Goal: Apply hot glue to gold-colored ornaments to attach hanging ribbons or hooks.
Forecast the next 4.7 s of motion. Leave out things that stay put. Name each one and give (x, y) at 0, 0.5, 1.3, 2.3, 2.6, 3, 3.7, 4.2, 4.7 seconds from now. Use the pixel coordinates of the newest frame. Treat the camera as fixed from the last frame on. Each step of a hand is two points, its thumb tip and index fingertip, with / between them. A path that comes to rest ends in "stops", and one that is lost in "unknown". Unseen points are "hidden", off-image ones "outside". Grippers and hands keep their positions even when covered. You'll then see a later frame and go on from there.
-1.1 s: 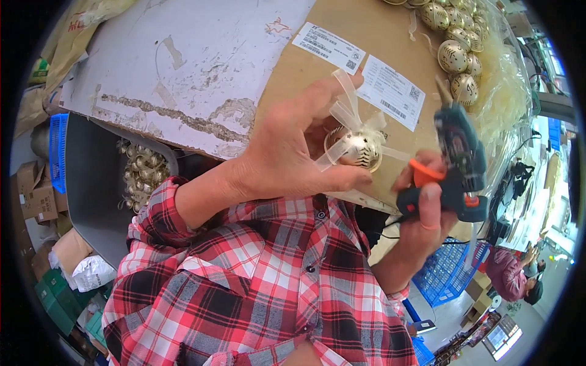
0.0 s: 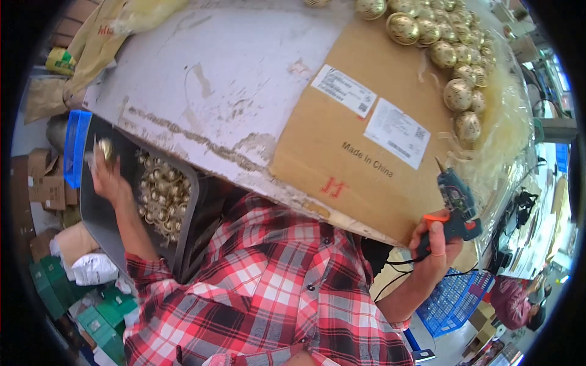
teal hot glue gun: (457, 209) (452, 196) (452, 207) (463, 186) (468, 195) (436, 173) (430, 164) (425, 209) (414, 209)
gold ornament with ribbon loop: (402, 28) (402, 28) (406, 61) (364, 186) (364, 179) (365, 183) (359, 180) (354, 174) (354, 174)
left hand: (104, 154)/(104, 147) (147, 187)/(135, 186) (407, 77)/(407, 46) (354, 201)/(386, 175) (354, 195)/(400, 172) (369, 206)/(386, 122) (365, 203)/(380, 113) (355, 199)/(362, 102) (359, 204)/(365, 104)
right hand: (436, 221)/(436, 212) (429, 212)/(430, 204) (419, 213)/(423, 208) (418, 193)/(433, 185) (407, 207)/(428, 190) (389, 195)/(402, 186) (384, 182)/(406, 170) (410, 239)/(406, 211) (399, 237)/(396, 218)

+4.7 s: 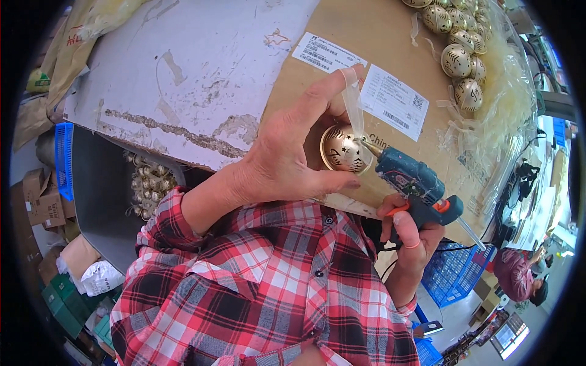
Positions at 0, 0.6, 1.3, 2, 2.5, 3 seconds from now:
teal hot glue gun: (415, 184) (415, 184) (439, 191) (510, 173) (493, 186) (486, 152)
gold ornament with ribbon loop: (347, 150) (346, 150) (348, 142) (438, 146) (346, 157) (341, 177)
sheer cream ribbon bow: hidden hidden hidden (465, 145) (419, 152) (419, 152)
left hand: (355, 182)/(354, 71) (356, 183)/(355, 73) (352, 165)/(364, 69) (435, 169)/(474, 119) (341, 195)/(378, 97) (339, 215)/(358, 139)
right hand: (401, 215)/(397, 194) (402, 213)/(400, 195) (424, 213)/(422, 199) (479, 169)/(493, 163) (450, 171)/(472, 170) (442, 150)/(463, 148)

